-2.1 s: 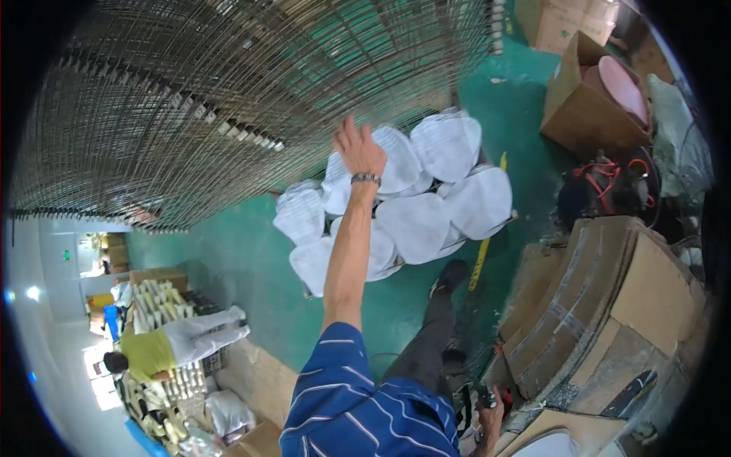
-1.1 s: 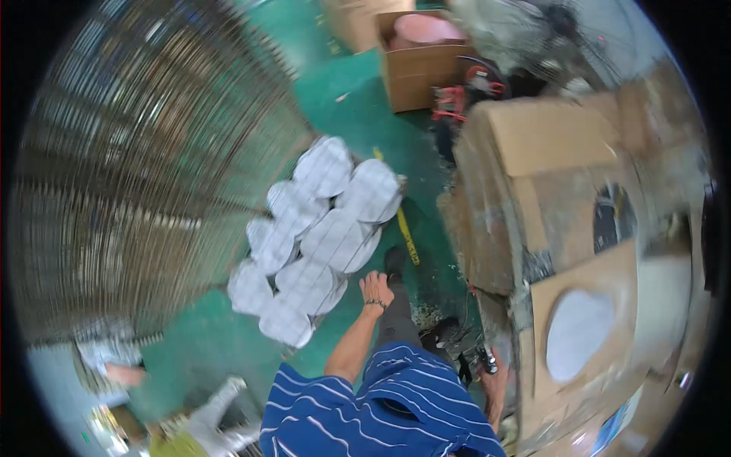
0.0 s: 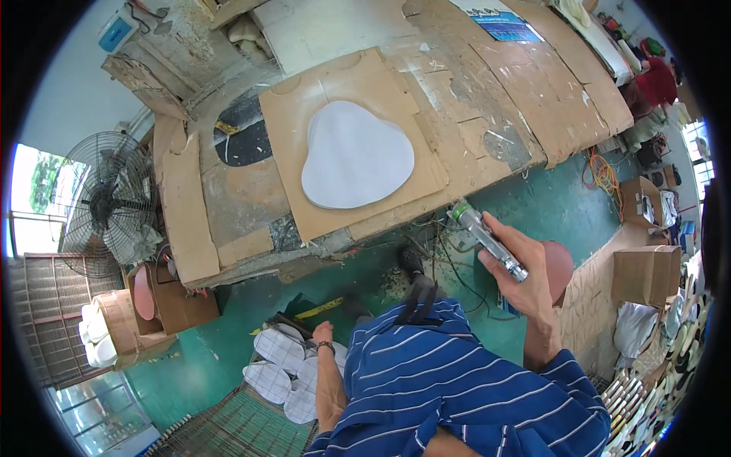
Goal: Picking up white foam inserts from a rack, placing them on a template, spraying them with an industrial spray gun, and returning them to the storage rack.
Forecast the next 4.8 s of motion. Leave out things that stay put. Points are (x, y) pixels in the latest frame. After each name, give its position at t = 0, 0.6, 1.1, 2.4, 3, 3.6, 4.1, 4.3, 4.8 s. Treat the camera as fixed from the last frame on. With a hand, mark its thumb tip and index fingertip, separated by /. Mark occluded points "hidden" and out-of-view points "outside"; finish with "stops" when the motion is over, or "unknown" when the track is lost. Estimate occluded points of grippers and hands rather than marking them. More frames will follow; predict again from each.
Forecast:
metal spray gun: (488, 240) (505, 262) (472, 215) (487, 238) (499, 247) (490, 253) (506, 245) (439, 233) (401, 195)
white foam insert: (355, 157) (355, 157) (355, 157) (355, 157) (355, 157) (355, 157) (360, 150) (366, 129) (232, 226)
left hand: (331, 326)/(329, 322) (333, 328)/(333, 328) (338, 333)/(338, 333) (334, 322)/(334, 319) (338, 309)/(336, 305) (315, 209)/(308, 202) (321, 186)/(312, 182) (329, 160)/(328, 151) (258, 252)/(243, 232)
right hand: (486, 260)/(489, 217) (498, 278)/(497, 237) (466, 232)/(468, 195) (481, 255)/(480, 209) (494, 264)/(493, 218) (480, 280)/(482, 237) (496, 261)/(499, 225) (444, 247)/(438, 208) (406, 212)/(395, 188)

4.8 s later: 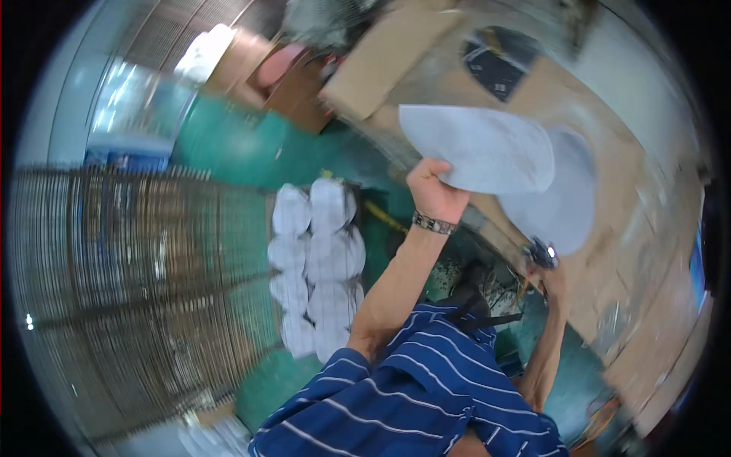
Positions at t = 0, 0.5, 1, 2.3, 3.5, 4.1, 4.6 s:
metal spray gun: (541, 254) (458, 271) (409, 258) (537, 368) (523, 396) (576, 348) (552, 359)
white foam insert: (480, 149) (269, 214) (256, 189) (298, 215) stops
left hand: (439, 165)/(444, 136) (308, 230)/(307, 225) (270, 215)/(271, 209) (368, 266)/(372, 267) (384, 253)/(387, 249) (385, 256)/(387, 254) (393, 246)/(395, 243)
right hand: (531, 267)/(544, 243) (459, 283)/(462, 246) (405, 268)/(415, 242) (526, 375)/(560, 352) (510, 401)/(545, 379) (561, 351)/(595, 335) (539, 366)/(577, 343)

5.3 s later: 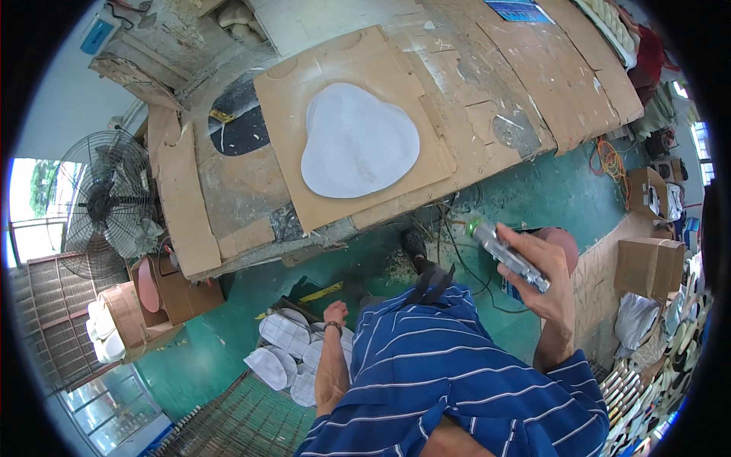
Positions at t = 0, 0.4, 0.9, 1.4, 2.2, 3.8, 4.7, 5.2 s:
metal spray gun: (508, 255) (514, 273) (531, 256) (527, 270) (438, 232) (328, 321) (500, 247) (498, 260)
white foam insert: (359, 142) (359, 142) (359, 142) (360, 142) (303, 106) (299, 386) stops
left hand: (342, 301)/(342, 298) (323, 233)/(318, 225) (318, 193)/(313, 184) (321, 192)/(314, 186) (263, 156)/(250, 122) (336, 348)/(338, 349) (350, 326)/(351, 324) (334, 300)/(330, 295)
right hand: (505, 270)/(502, 225) (513, 285)/(510, 242) (524, 275)/(527, 232) (521, 289)/(522, 245) (447, 245)/(436, 218) (333, 329)/(329, 317) (499, 265)/(498, 224) (500, 273)/(494, 232)

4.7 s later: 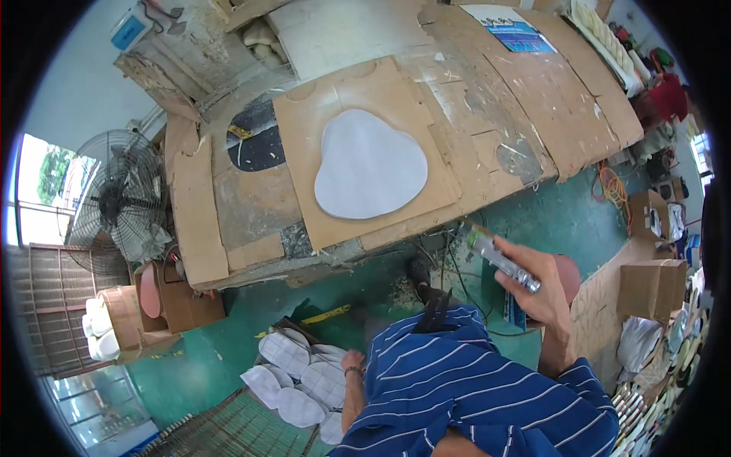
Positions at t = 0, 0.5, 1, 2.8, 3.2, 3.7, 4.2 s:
metal spray gun: (501, 260) (500, 273) (528, 276) (513, 261) (509, 274) (521, 269) (525, 266)
left hand: (352, 347)/(352, 346) (338, 321)/(333, 316) (344, 335)/(346, 333) (335, 326)/(335, 313) (335, 295)/(334, 281) (324, 218)/(318, 207) (332, 210)/(323, 204)
right hand: (500, 278)/(499, 238) (501, 286)/(495, 246) (527, 288)/(527, 248) (512, 271)/(507, 228) (510, 293)/(498, 251) (516, 289)/(516, 248) (523, 283)/(525, 240)

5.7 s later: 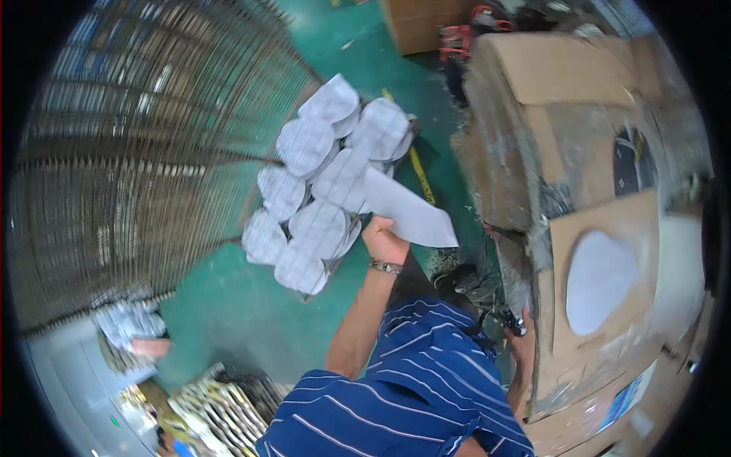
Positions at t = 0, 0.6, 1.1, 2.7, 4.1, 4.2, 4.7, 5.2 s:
metal spray gun: (514, 323) (459, 247) (463, 256) (548, 437) (550, 411) (545, 408) (546, 415) (564, 418)
white foam insert: (409, 213) (279, 195) (282, 190) stops
left hand: (388, 220)/(391, 195) (264, 215)/(262, 209) (364, 210)/(362, 210) (427, 231)/(430, 225) (577, 370)/(575, 376) (576, 401)/(575, 402) (584, 405)/(589, 402) (598, 332)/(618, 315)
right hand: (509, 331)/(526, 305) (456, 255)/(463, 234) (458, 267)/(469, 245) (536, 436)/(561, 433) (535, 415)/(562, 412) (532, 411)/(556, 409) (531, 419)/(557, 417) (552, 418)/(577, 417)

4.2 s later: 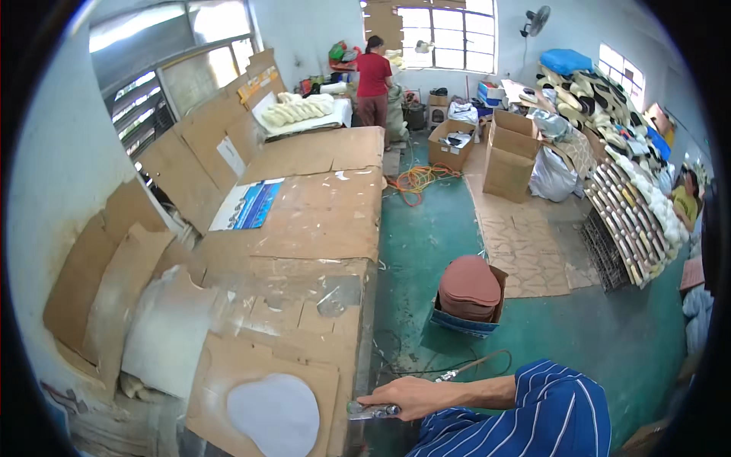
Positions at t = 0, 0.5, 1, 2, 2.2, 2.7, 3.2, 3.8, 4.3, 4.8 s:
metal spray gun: (373, 410) (374, 409) (351, 405) (356, 416) (365, 428) (372, 403) (390, 400) (395, 377) (316, 394) (351, 430)
white foam insert: (275, 415) (275, 415) (275, 415) (275, 415) (275, 415) (275, 415) (275, 415) (277, 414) (232, 427) outside
left hand: (341, 444)/(338, 423) (335, 456)/(322, 437) outside outside outside outside outside (292, 456)/(288, 456) (240, 452)/(237, 451) outside
right hand: (391, 414)/(358, 398) (393, 410)/(359, 399) (368, 409)/(332, 396) (374, 421)/(334, 413) (383, 425)/(337, 425) (392, 406)/(349, 401) (402, 407)/(369, 398) (408, 387)/(374, 374) (329, 398)/(314, 393) (362, 426)/(342, 435)

